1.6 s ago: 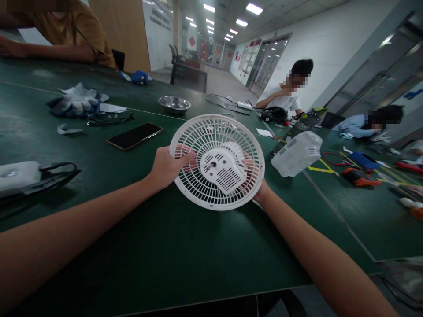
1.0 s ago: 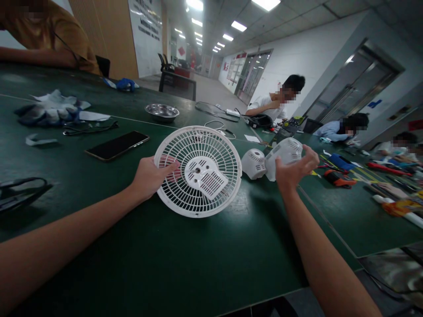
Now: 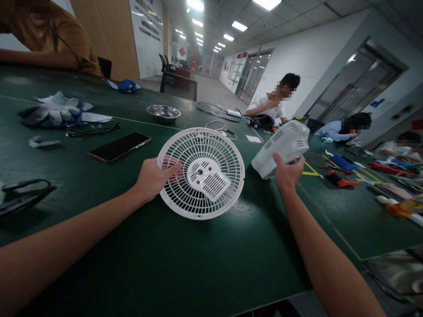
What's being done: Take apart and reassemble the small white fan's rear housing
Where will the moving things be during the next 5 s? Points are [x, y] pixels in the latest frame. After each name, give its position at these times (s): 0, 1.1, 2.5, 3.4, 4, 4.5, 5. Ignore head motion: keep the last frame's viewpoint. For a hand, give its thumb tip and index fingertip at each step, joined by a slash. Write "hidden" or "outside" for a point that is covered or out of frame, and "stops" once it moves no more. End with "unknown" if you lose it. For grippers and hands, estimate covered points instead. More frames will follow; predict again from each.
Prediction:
round white fan grille with motor: [201, 173] [202, 173] [201, 184] [195, 185] [192, 189] [191, 203] [192, 203]
small white domed motor cover: hidden [264, 145] [232, 155] [238, 157] [210, 168] [206, 175] [205, 172]
long white vented fan body: [281, 150] [282, 160] stops
left hand: [182, 166]/[180, 163] [182, 165]/[180, 163] [164, 147]/[182, 162] [180, 164]/[184, 162] [184, 167]/[186, 155] [195, 194]/[198, 173] [196, 188]/[197, 175]
right hand: [274, 155]/[293, 153] [260, 159]/[276, 152] [224, 182]/[231, 164] [250, 157]/[242, 156] [216, 187]/[226, 155] [215, 194]/[220, 156] [211, 190]/[218, 153]

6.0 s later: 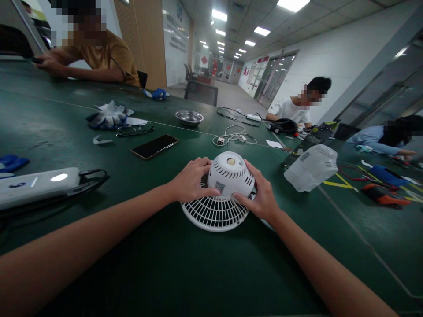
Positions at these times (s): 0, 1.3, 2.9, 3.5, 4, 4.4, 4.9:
round white fan grille with motor: [215, 201] [219, 194] [231, 170] [225, 176] stops
small white domed motor cover: [231, 176] [230, 177] [241, 173] [275, 163] [279, 172] stops
long white vented fan body: [311, 167] [311, 167] [311, 167] [311, 167] [315, 164] [312, 166] [319, 152]
left hand: [220, 193]/[222, 173] [224, 205]/[229, 160] [209, 164]/[209, 164] [209, 169]/[206, 170] stops
right hand: [233, 195]/[243, 160] [234, 201]/[240, 165] [256, 172]/[238, 173] [268, 170]/[281, 157] [298, 167]/[319, 156] [300, 169]/[319, 172] [307, 158]/[324, 160]

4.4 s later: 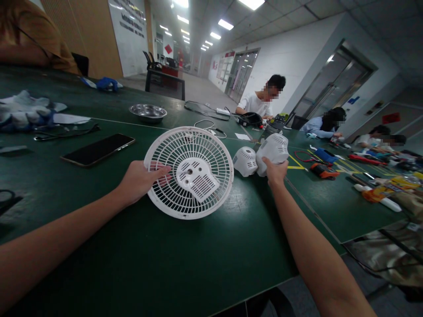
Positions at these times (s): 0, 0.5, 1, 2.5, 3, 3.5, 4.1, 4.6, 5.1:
round white fan grille with motor: [189, 173] [190, 172] [190, 172] [194, 172] [196, 171] [189, 181] [184, 186] stops
small white domed motor cover: [245, 161] [245, 161] hidden [221, 159] [215, 157] [218, 157] [221, 156] [227, 156] [233, 154]
long white vented fan body: [272, 153] [275, 140] [273, 146] [271, 154] stops
left hand: [170, 169]/[169, 169] [171, 169]/[169, 168] [171, 169]/[169, 168] [172, 168]/[172, 169] [167, 165]/[165, 169] [145, 145]/[165, 167] [164, 162]/[168, 164] stops
right hand: [263, 157]/[278, 158] [266, 146]/[280, 146] [269, 150]/[284, 150] [219, 169]/[228, 162] unknown

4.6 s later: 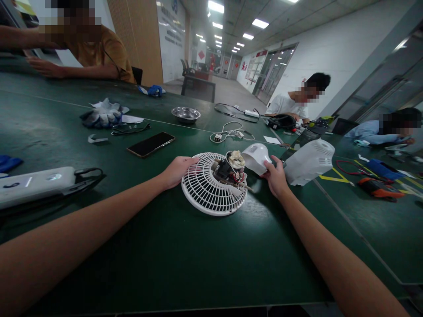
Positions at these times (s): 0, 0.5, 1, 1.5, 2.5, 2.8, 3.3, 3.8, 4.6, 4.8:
round white fan grille with motor: [214, 183] [214, 183] [213, 183] [214, 183] [214, 187] [214, 188] [215, 190] [210, 200] [207, 203] [207, 203]
small white domed motor cover: [256, 159] [262, 158] [263, 157] [263, 157] [232, 163] [232, 162] [231, 166] [229, 172] [232, 174] [232, 174]
left hand: [199, 159]/[203, 162] [199, 160]/[202, 162] [198, 160]/[202, 163] [199, 160]/[202, 162] [208, 174]/[215, 162] [210, 176]/[216, 156] [207, 182]/[215, 156] [217, 188]/[217, 169] [218, 190]/[217, 173] [218, 189]/[217, 174]
right hand: [264, 160]/[271, 155] [277, 160]/[270, 159] [277, 159]/[270, 159] [277, 159]/[269, 159] [239, 181]/[254, 154] [237, 182]/[248, 155] [239, 182]/[244, 157] [235, 194]/[240, 160] [242, 190]/[241, 162] [241, 191]/[240, 162]

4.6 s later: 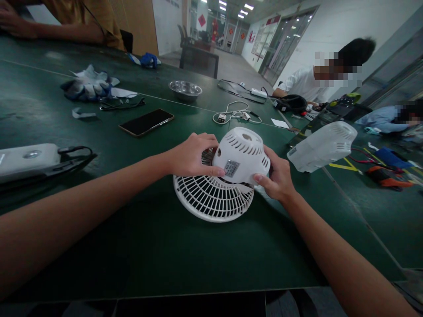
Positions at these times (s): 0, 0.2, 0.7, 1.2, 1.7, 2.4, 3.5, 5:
round white fan grille with motor: [213, 188] [213, 189] [213, 189] [213, 189] [213, 188] [218, 181] [222, 183] [247, 144]
small white domed motor cover: [241, 158] [242, 158] [240, 158] [239, 159] [238, 157] [238, 160] [238, 160] [257, 147]
left hand: [225, 175]/[224, 157] [226, 174]/[224, 157] [225, 175]/[224, 157] [224, 176]/[224, 157] [225, 175]/[222, 158] [223, 172]/[235, 138] [228, 193]/[237, 132] [206, 137]/[209, 131]
right hand: [253, 176]/[252, 144] [252, 177]/[252, 145] [249, 178]/[257, 137] [242, 181]/[253, 136] [237, 179]/[252, 133] [242, 186]/[256, 137] [243, 190]/[250, 145] [273, 153]/[257, 143]

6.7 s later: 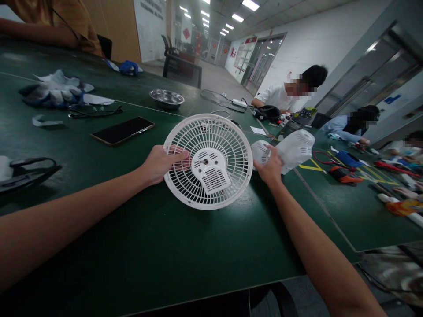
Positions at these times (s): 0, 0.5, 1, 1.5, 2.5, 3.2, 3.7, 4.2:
small white domed motor cover: [261, 152] [259, 156] [259, 156] [259, 156] hidden hidden [244, 156] [241, 160]
long white vented fan body: [294, 150] [292, 150] [292, 150] [302, 135] [293, 146] [301, 143] [289, 150] [289, 150]
right hand: [254, 160]/[265, 147] [276, 150]/[296, 136] [277, 155]/[303, 154] [284, 142]/[316, 141] [294, 147]/[317, 144] [303, 147]/[331, 143] [240, 158]/[253, 150] [241, 154]/[241, 152]

